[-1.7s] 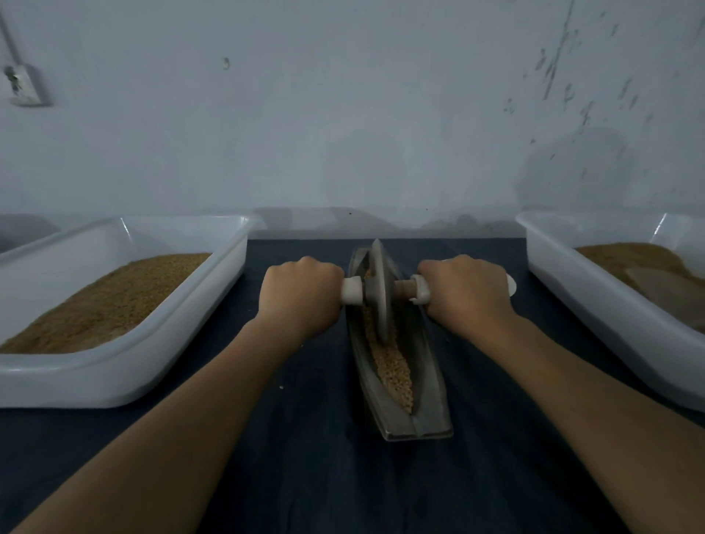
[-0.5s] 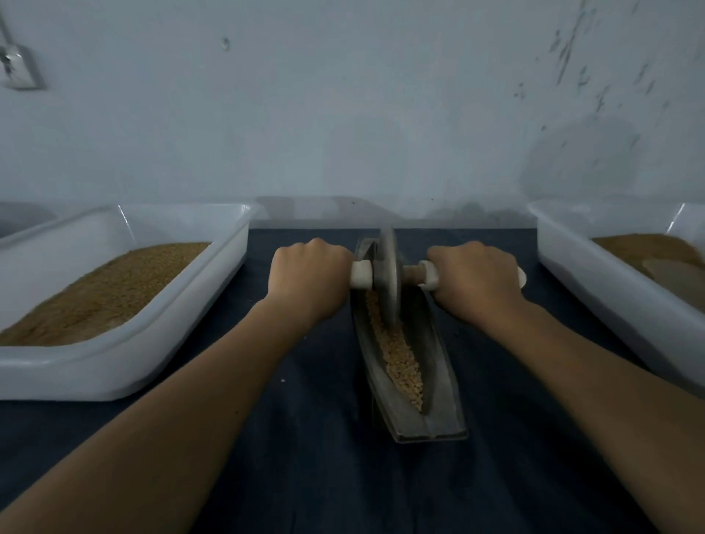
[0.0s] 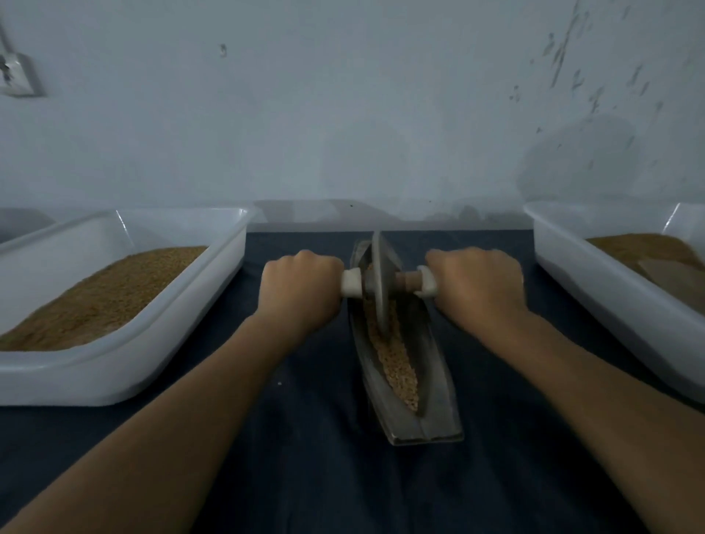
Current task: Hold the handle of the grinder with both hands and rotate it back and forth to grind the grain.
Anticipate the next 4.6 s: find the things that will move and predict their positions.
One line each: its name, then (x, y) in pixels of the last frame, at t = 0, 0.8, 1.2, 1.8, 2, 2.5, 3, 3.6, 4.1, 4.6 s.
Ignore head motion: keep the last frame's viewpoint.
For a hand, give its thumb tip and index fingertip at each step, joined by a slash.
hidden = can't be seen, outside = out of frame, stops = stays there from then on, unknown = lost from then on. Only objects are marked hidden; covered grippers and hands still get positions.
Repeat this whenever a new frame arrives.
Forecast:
metal grinding wheel with two handles: (380, 283) (387, 289) (380, 277) (382, 275) (389, 290) (385, 278) (373, 273) (383, 273) (389, 291) (393, 307)
left hand: (330, 286)/(325, 285) (334, 286)/(331, 286) (332, 282)/(326, 281) (332, 279)/(331, 278) (335, 288)/(332, 284) (334, 285)/(334, 280) (333, 280)/(332, 277) (328, 273)/(324, 267) (328, 287)/(326, 282) (328, 318)/(322, 314)
right hand: (440, 286)/(443, 282) (440, 292)/(446, 287) (439, 279)/(439, 273) (426, 281)/(433, 276) (441, 296)/(451, 294) (430, 284)/(435, 276) (418, 268)/(420, 263) (434, 275)/(438, 272) (445, 286)/(452, 283) (462, 309)/(472, 302)

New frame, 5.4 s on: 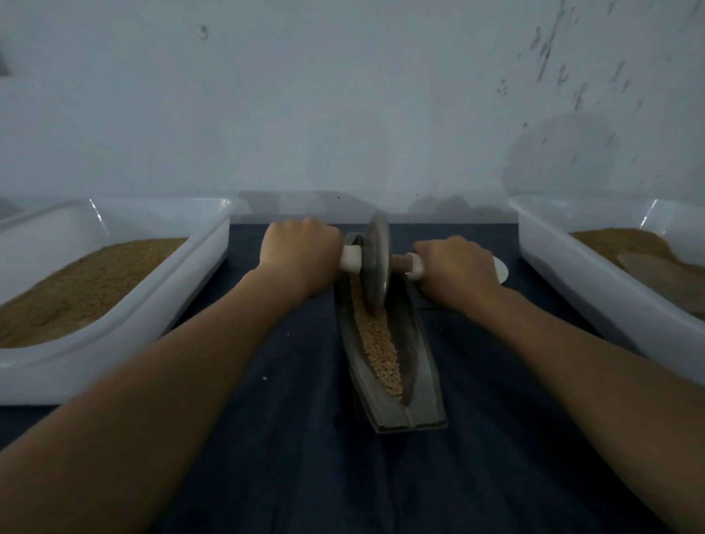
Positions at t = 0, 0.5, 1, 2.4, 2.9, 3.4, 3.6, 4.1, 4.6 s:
metal grinding wheel with two handles: (378, 262) (372, 266) (378, 285) (375, 273) (372, 268) (369, 265) (374, 283) (380, 264) (371, 268)
left hand: (324, 253)/(322, 250) (322, 268)/(318, 260) (312, 290)/(308, 287) (322, 271)/(321, 262) (321, 270)/(318, 266) (317, 267)/(316, 266) (322, 284)/(319, 283) (326, 251)/(327, 249) (321, 271)/(319, 265)
right hand: (419, 275)/(423, 270) (426, 273)/(431, 270) (437, 284)/(448, 284) (428, 272)/(439, 274) (423, 270)/(428, 268) (419, 267)/(421, 262) (428, 283)/(436, 280) (419, 276)/(424, 277) (425, 273)/(430, 269)

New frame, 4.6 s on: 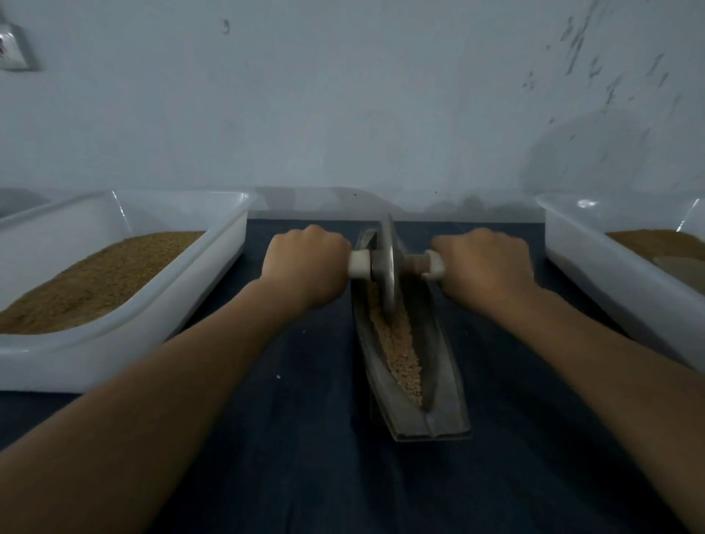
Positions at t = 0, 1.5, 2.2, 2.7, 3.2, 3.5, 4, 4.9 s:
metal grinding wheel with two handles: (389, 265) (402, 309) (403, 306) (407, 314) (406, 305) (391, 266) (391, 290) (395, 280)
left hand: (337, 268)/(335, 261) (317, 319)/(315, 305) (315, 315)/(316, 304) (318, 315)/(319, 305) (323, 313)/(322, 303) (334, 264)/(331, 261) (328, 301)/(321, 296) (334, 294)/(327, 286)
right hand: (445, 271)/(451, 268) (473, 314)/(485, 308) (473, 309)/(486, 308) (475, 324)/(490, 314) (472, 313)/(487, 310) (441, 273)/(447, 269) (455, 291)/(468, 285) (457, 289)/(466, 287)

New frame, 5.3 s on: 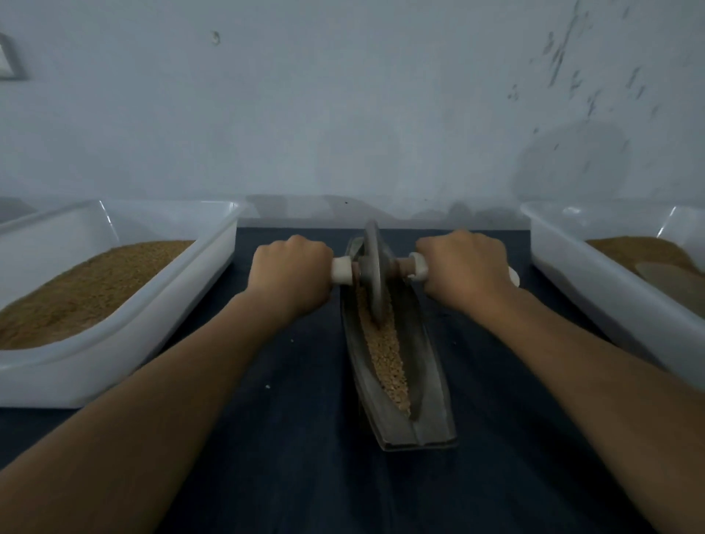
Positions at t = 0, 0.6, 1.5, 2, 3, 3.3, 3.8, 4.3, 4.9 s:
metal grinding wheel with two handles: (374, 270) (380, 264) (394, 324) (380, 293) (379, 261) (397, 318) (390, 308) (380, 293) (391, 300)
left hand: (325, 273)/(319, 269) (329, 266)/(322, 261) (313, 340)/(302, 327) (318, 309)/(309, 304) (327, 261)/(321, 258) (319, 329)/(314, 314) (326, 325)/(319, 308) (327, 299)/(319, 298) (326, 303)/(322, 294)
right hand: (429, 276)/(430, 270) (433, 275)/(436, 271) (465, 315)/(488, 314) (445, 298)/(457, 294) (427, 274)/(432, 269) (467, 326)/(483, 317) (459, 316)/(465, 305) (441, 287)/(449, 288) (449, 304)/(464, 302)

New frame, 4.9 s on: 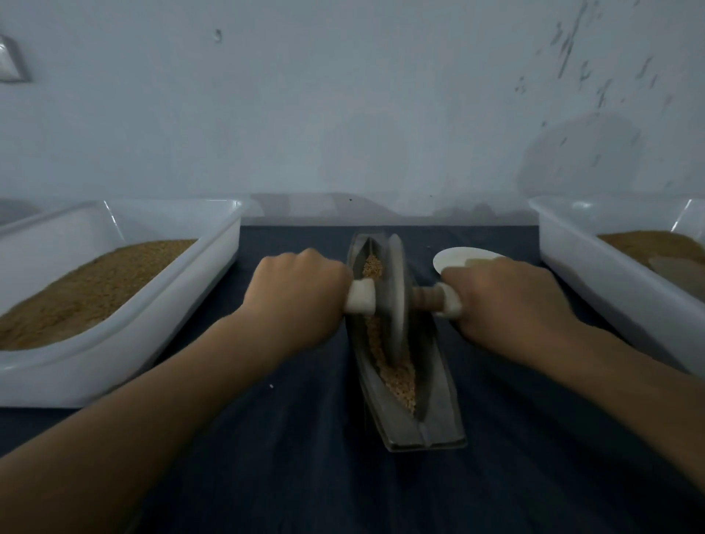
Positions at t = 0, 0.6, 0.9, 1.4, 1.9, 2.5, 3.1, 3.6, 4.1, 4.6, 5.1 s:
metal grinding wheel with two handles: (397, 297) (393, 311) (383, 280) (387, 290) (405, 318) (402, 318) (394, 306) (406, 321) (399, 319) (387, 296) (380, 270)
left hand: (330, 301)/(326, 291) (322, 327)/(317, 314) (323, 282)/(321, 279) (326, 299)/(321, 298) (317, 329)/(318, 311) (313, 327)/(313, 313) (324, 308)/(321, 304) (317, 331)/(319, 308) (319, 333)/(319, 310) (327, 304)/(322, 301) (330, 280)/(327, 279)
right hand: (456, 301)/(471, 299) (468, 316)/(481, 308) (440, 275)/(447, 272) (452, 296)/(463, 290) (465, 317)/(476, 310) (470, 312)/(481, 305) (454, 298)/(465, 296) (472, 323)/(485, 316) (465, 317)/(477, 311) (442, 291)/(457, 289) (445, 277)/(449, 273)

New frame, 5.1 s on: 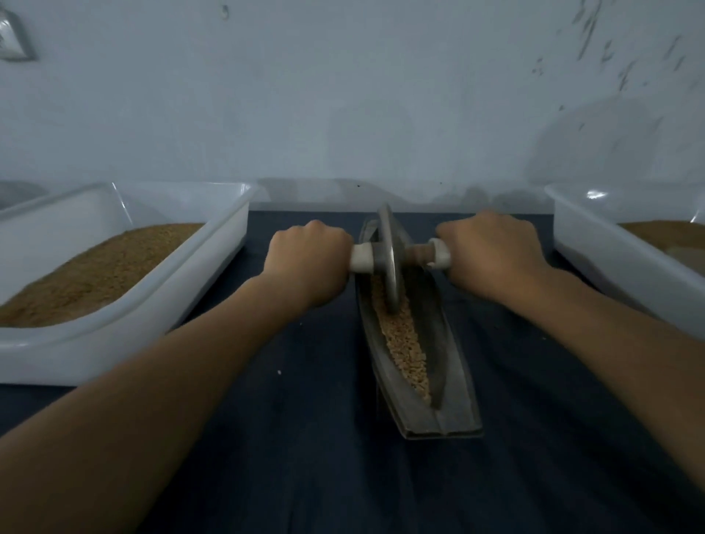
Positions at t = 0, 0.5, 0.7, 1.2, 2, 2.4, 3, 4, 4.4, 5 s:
metal grinding wheel with two handles: (391, 257) (401, 251) (411, 298) (400, 274) (412, 305) (402, 291) (406, 293) (400, 257) (402, 283) (399, 275)
left hand: (340, 266)/(337, 264) (346, 240)/(348, 237) (332, 311)/(330, 292) (339, 285)/(336, 274) (326, 314)/(327, 294) (334, 306)/(329, 290) (337, 302)/(331, 293) (340, 254)/(340, 254) (337, 280)/(334, 273) (335, 271)/(330, 268)
right hand: (457, 265)/(461, 260) (453, 262)/(458, 262) (476, 305)/(494, 303) (465, 283)/(479, 281) (485, 298)/(499, 293) (475, 300)/(493, 290) (476, 299)/(495, 293) (464, 262)/(472, 264) (468, 268)/(480, 270) (464, 258)/(477, 262)

